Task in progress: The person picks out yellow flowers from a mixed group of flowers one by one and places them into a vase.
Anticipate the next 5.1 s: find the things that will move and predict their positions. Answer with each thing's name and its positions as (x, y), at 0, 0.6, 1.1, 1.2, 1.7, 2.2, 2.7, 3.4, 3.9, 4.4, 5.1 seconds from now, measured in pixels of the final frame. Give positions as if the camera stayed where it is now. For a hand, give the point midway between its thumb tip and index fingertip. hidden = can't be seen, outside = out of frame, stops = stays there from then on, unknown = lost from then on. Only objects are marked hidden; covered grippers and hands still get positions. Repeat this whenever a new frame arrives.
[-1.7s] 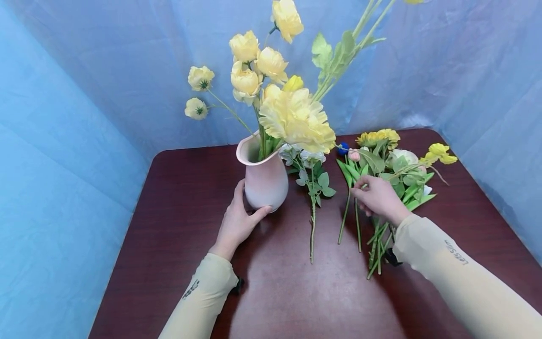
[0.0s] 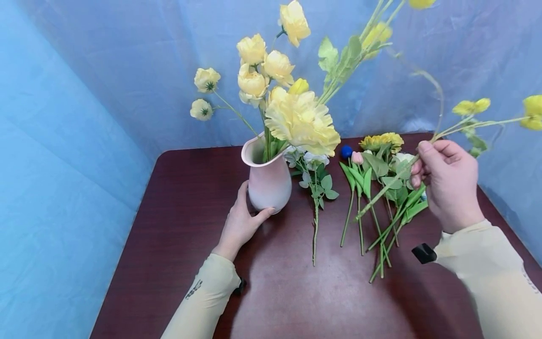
yellow poppy branch: (440, 135) (470, 139) (473, 133) (469, 131) (447, 120) (417, 112) (379, 119) (351, 132) (335, 154) (324, 164) (312, 174)
right hand: (421, 150) (445, 140) (454, 133) (451, 129) (428, 116) (395, 112) (351, 121) (319, 132) (294, 142) (285, 148) (288, 148)

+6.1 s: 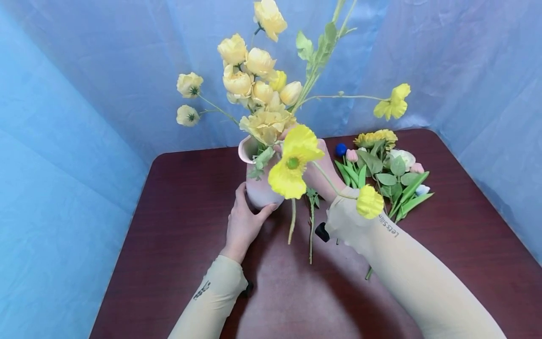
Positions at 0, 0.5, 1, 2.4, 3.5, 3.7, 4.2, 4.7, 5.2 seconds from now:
yellow poppy branch: (295, 158) (282, 165) stops
sunflower with leafy stem: (373, 161) (373, 161) (373, 161) (380, 162) (476, 132) (480, 125) (473, 90) (441, 53) (428, 42)
right hand: (282, 145) (298, 157) (346, 167) (383, 176) (434, 141) (440, 135) (434, 109) (405, 76) (390, 58)

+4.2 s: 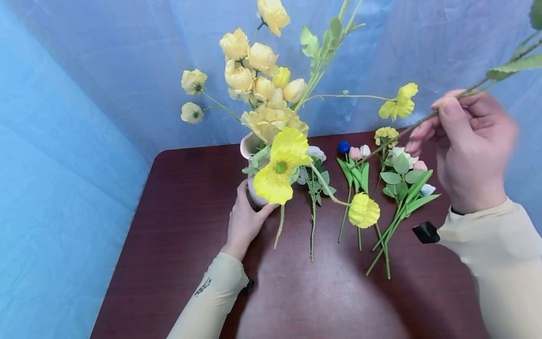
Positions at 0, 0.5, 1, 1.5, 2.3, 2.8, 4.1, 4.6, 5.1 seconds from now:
sunflower with leafy stem: (483, 83) (451, 43) (438, 32) (379, 46) (329, 62) (321, 65) (283, 68) (274, 67) (246, 108)
right hand: (440, 105) (410, 71) (395, 52) (331, 74) (283, 110) (279, 122) (279, 126) (277, 120) (276, 139)

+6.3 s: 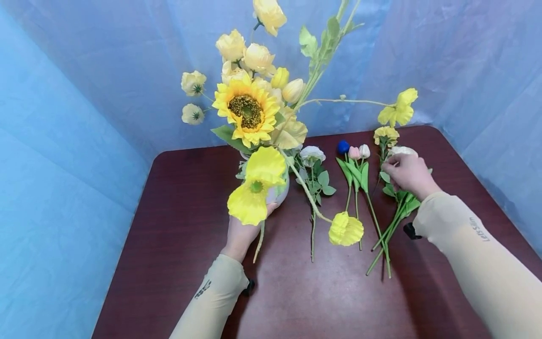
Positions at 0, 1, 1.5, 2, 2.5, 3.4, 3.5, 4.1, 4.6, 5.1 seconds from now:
yellow carnation: (384, 153) (386, 160) (428, 139) (473, 122) (477, 123) (467, 104) (463, 102) (416, 61) (380, 52) (351, 61)
right hand: (382, 167) (378, 182) (392, 158) (416, 138) (420, 130) (396, 120) (388, 119) (340, 112) (314, 112) (294, 125)

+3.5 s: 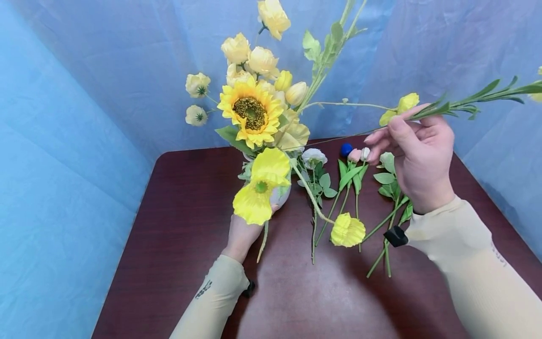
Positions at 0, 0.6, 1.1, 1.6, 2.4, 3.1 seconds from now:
yellow carnation: (462, 105) (413, 66) (375, 59) (349, 66) (343, 85) hidden
right hand: (390, 122) (343, 114) (317, 114) (297, 127) (297, 123) unknown

